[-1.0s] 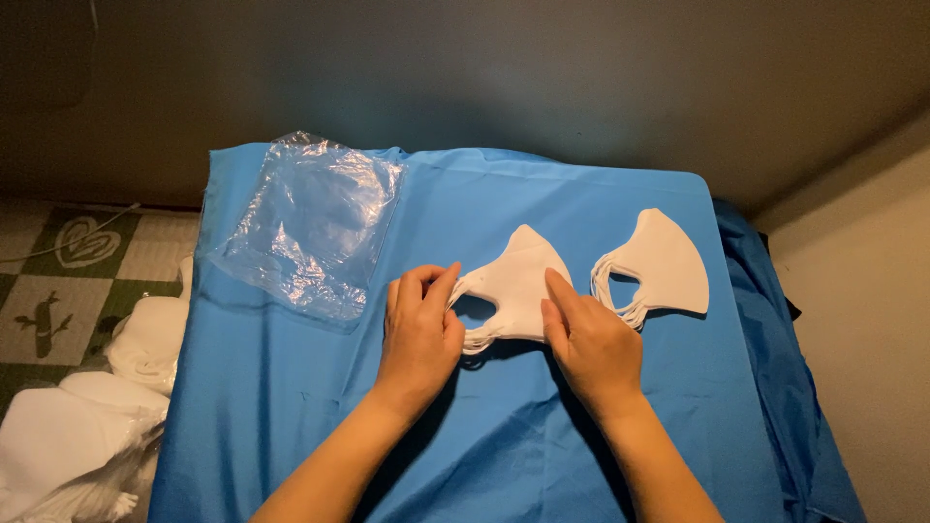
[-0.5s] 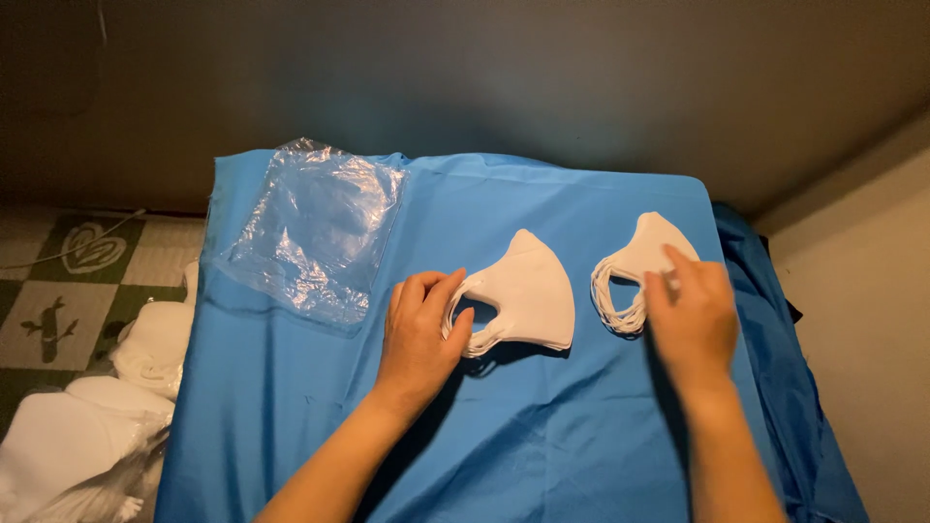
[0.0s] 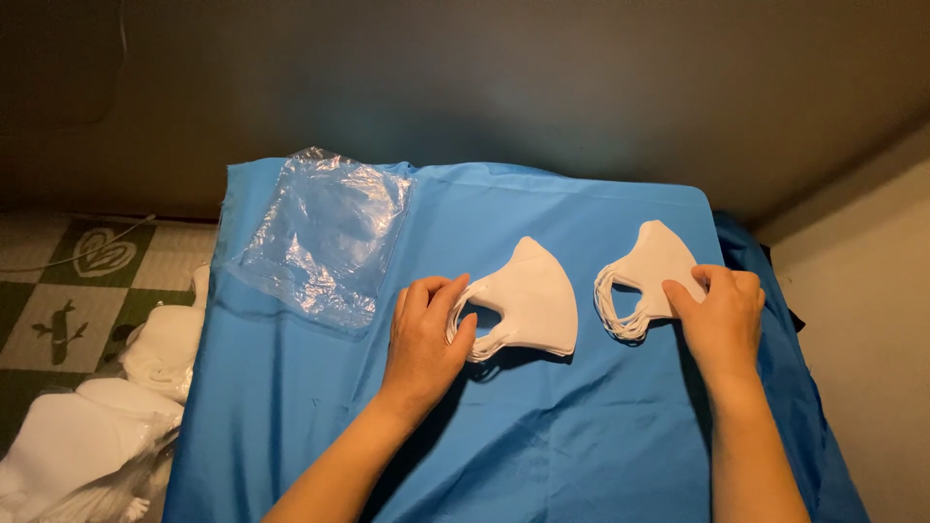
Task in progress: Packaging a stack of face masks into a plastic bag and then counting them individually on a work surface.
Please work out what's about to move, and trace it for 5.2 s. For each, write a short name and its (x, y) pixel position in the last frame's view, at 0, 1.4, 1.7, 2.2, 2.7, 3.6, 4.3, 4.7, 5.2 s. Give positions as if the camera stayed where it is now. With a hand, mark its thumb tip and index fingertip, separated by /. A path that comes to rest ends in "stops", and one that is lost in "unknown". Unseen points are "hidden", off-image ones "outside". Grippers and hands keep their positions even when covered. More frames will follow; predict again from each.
white folded face mask: (658, 269) (668, 265) (669, 264) (667, 264) (659, 271) (523, 290) (532, 295) stops
left hand: (467, 319)/(465, 278) (465, 317)/(465, 278) (465, 318)/(465, 278) (466, 317)/(465, 277) (488, 325)/(463, 262) (461, 312)/(461, 279) stops
right hand: (671, 287)/(693, 275) (673, 284)/(706, 253) (673, 284)/(709, 247) (690, 280)/(715, 242) (718, 291)/(724, 275) (562, 296)/(557, 280) (675, 284)/(707, 259) (676, 290)/(699, 275) (677, 291)/(690, 283)

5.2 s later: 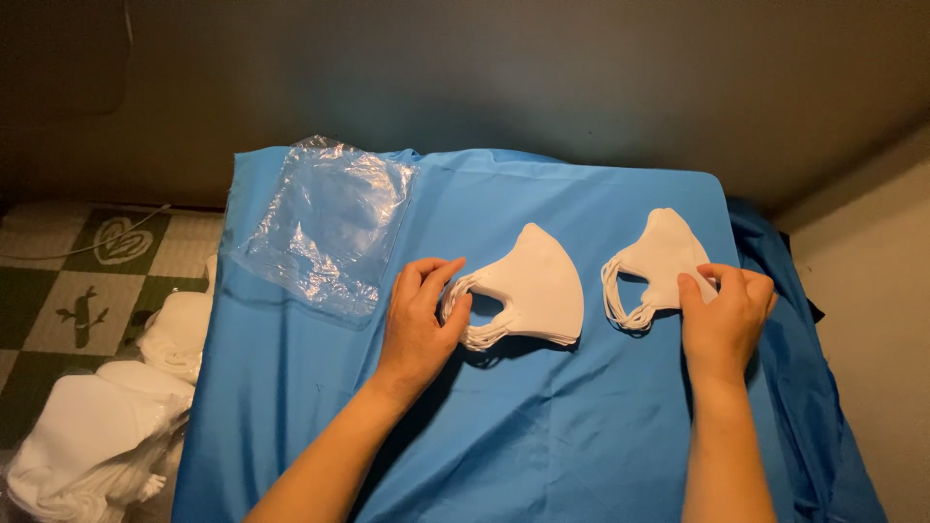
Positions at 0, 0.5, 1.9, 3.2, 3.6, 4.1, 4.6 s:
white folded face mask: (668, 257) (651, 242) (533, 281) stops
left hand: (463, 297)/(460, 261) (483, 304)/(466, 251) (465, 292)/(466, 262) (478, 299)/(469, 265) (469, 298)/(468, 265) (467, 300)/(467, 266) (473, 296)/(465, 259)
right hand: (687, 280)/(701, 272) (681, 289)/(680, 252) (578, 293)/(569, 275) (668, 281)/(706, 264) (677, 280)/(713, 268) (678, 283)/(706, 263) (728, 271)/(724, 254)

